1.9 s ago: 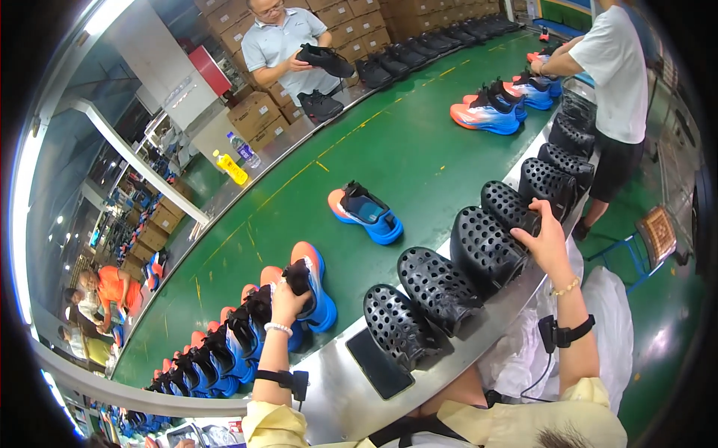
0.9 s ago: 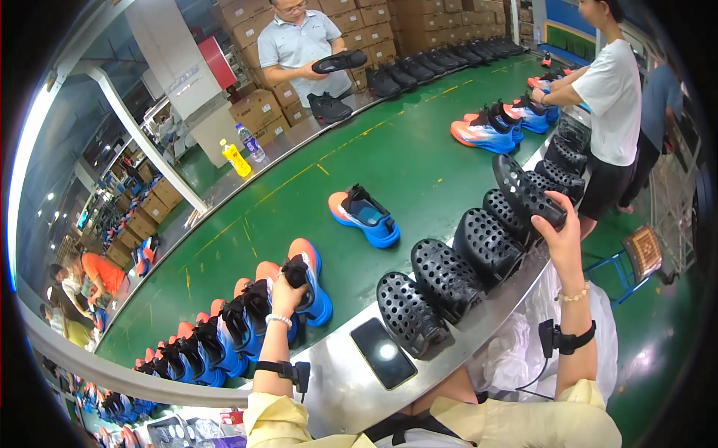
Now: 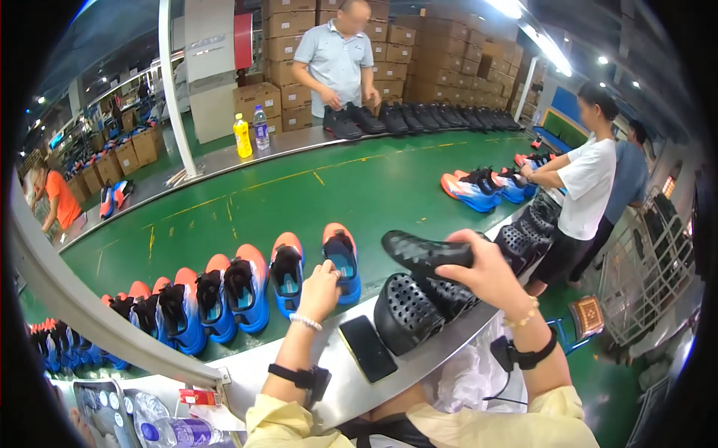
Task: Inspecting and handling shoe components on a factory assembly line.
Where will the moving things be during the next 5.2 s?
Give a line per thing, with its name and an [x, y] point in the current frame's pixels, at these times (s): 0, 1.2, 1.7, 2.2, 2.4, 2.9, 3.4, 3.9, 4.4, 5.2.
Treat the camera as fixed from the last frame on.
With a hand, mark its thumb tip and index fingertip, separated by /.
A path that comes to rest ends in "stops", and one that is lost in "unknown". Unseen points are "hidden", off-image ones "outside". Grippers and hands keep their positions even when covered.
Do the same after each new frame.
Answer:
black perforated shoe insert: [427, 254] [327, 253] [317, 256] hidden hidden hidden hidden hidden hidden hidden
blue and orange sneaker: [341, 262] [327, 265] [317, 268] [320, 268] [320, 269] [267, 289] stops
blue and orange sneaker: [287, 274] [287, 274] [287, 274] [269, 280] [267, 280] [272, 282] [256, 278] [248, 284] [228, 296] [228, 296]
left hand: [336, 289]/[339, 278] [340, 296]/[331, 284] [335, 298]/[327, 288] [282, 305]/[264, 295] [278, 303]/[264, 301] [292, 299]/[284, 293] [309, 281]/[298, 269] [307, 285]/[292, 270] [241, 300]/[221, 287] [333, 400]/[329, 391]
right hand: [440, 271]/[449, 245] [325, 263]/[334, 260] [317, 256]/[326, 259] [323, 292]/[331, 289] [330, 288]/[336, 287] [279, 296]/[283, 293] [225, 294]/[221, 289] [223, 308]/[224, 314] [264, 318]/[259, 319] [336, 397]/[304, 352]

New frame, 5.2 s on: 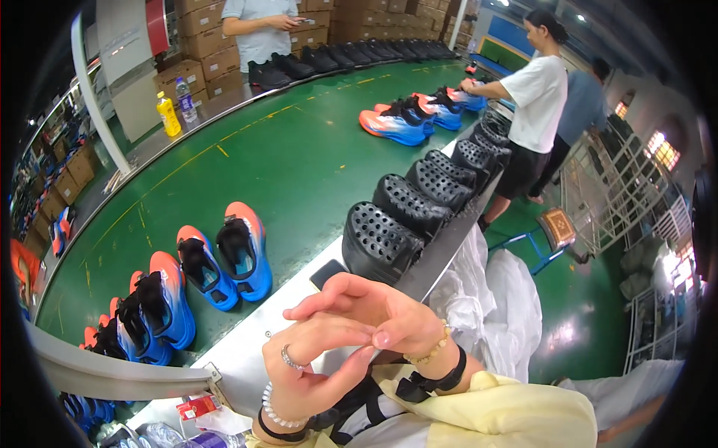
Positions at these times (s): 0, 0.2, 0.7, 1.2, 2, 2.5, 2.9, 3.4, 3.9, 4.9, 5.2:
left hand: [368, 347]/[364, 337] [384, 348]/[386, 336] [372, 326]/[375, 320] [378, 330]/[384, 324] [397, 334]/[403, 326] [407, 315]/[411, 310] [385, 294]/[384, 291] [326, 275]/[318, 267] [312, 281]/[310, 266] [308, 380]/[302, 350] [303, 380]/[293, 353]
right hand: [380, 340]/[319, 300] [399, 338]/[339, 296] [386, 334]/[348, 310] [407, 323]/[372, 298] [419, 326]/[389, 302] [416, 308]/[402, 297] [441, 279]/[431, 282] [478, 261]/[467, 262] [436, 261]/[417, 268] [377, 377]/[370, 390] [382, 359]/[366, 371]

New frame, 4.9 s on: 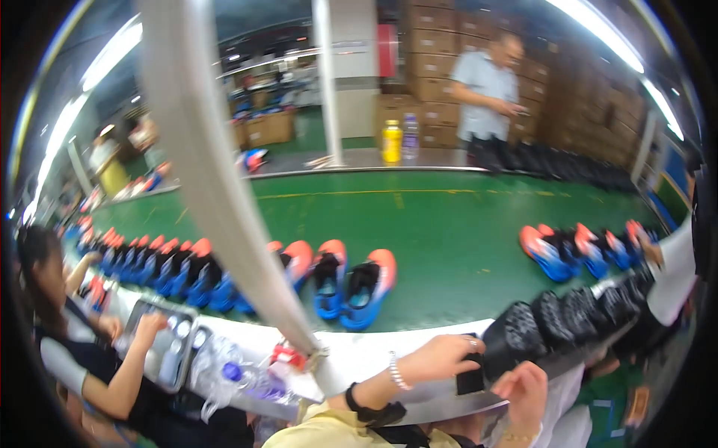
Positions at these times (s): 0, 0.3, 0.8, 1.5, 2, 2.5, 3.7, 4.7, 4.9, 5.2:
left hand: [474, 367]/[479, 350] [469, 366]/[473, 350] [468, 372]/[471, 354] [499, 375]/[496, 372] [493, 394]/[496, 389] [472, 423]/[479, 415] [480, 409]/[486, 399] [479, 425]/[473, 427] stops
right hand: [524, 369]/[512, 380] [530, 362]/[515, 369] [518, 373]/[509, 374] [502, 376]/[495, 378] [501, 388]/[473, 399] [484, 419]/outside [496, 405]/[482, 429] [487, 413]/[476, 432] stops

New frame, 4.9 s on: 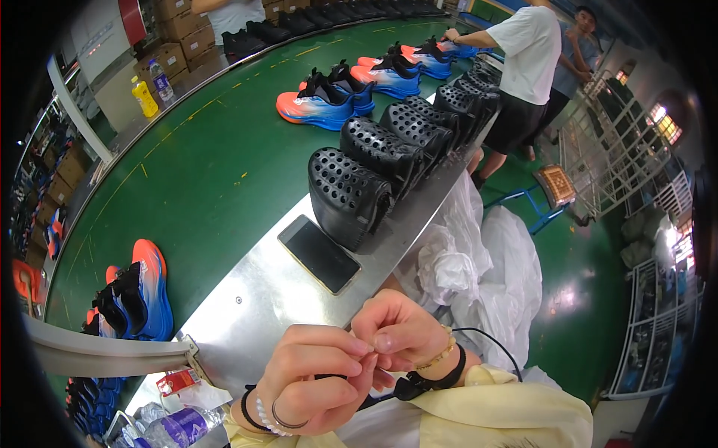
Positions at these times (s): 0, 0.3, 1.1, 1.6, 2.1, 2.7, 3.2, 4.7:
left hand: [373, 355]/[352, 388] [372, 355]/[356, 388] [380, 365]/[380, 353] [368, 359]/[376, 357] [355, 349]/[367, 350] [374, 372]/[371, 361] [378, 373]/[373, 360] [380, 343]/[374, 337]
right hand: [368, 334]/[382, 360] [366, 337]/[383, 359] [381, 356]/[386, 348] [381, 362]/[398, 355] [370, 356]/[388, 357] [383, 369]/[400, 345] [383, 367]/[406, 340] [392, 340]/[419, 316]

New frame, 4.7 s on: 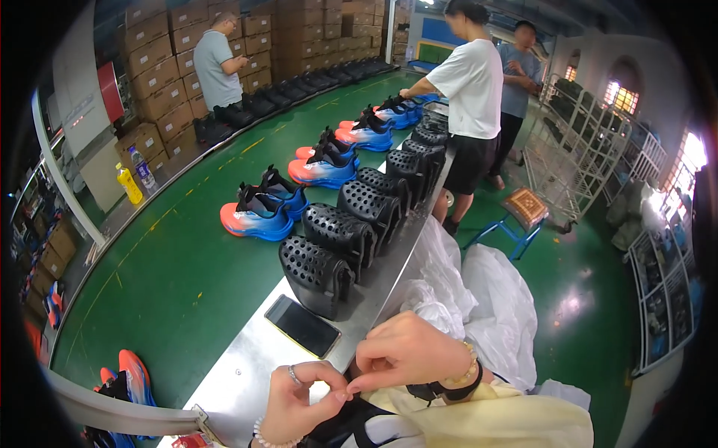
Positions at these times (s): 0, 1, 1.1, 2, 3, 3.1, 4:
left hand: [349, 394]/[343, 390] [348, 404]/[346, 398] [348, 404]/[347, 398] [336, 378]/[337, 376] [346, 393]/[341, 389] [346, 392]/[341, 388] [334, 374]/[334, 373]
right hand: [354, 390]/[377, 368] [356, 401]/[368, 378] [357, 402]/[370, 378] [342, 376]/[374, 353] [351, 391]/[381, 361] [351, 390]/[380, 361] [342, 370]/[369, 350]

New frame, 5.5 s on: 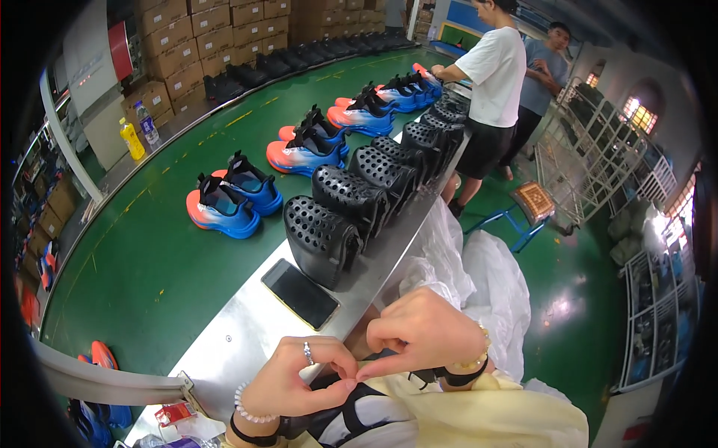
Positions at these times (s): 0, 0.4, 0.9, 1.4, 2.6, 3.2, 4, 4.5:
left hand: [351, 382]/[352, 376] [353, 379]/[356, 376] [361, 376]/[361, 373] [359, 381]/[357, 377] [359, 369]/[373, 366] [382, 388]/[382, 378] [381, 369]/[380, 363] [385, 346]/[390, 347]
right hand: [363, 377]/[396, 347] [363, 376]/[393, 350] [369, 380]/[382, 356] [368, 379]/[384, 356] [363, 371]/[375, 356] [385, 382]/[393, 368] [391, 367]/[402, 355] [386, 346]/[401, 354]

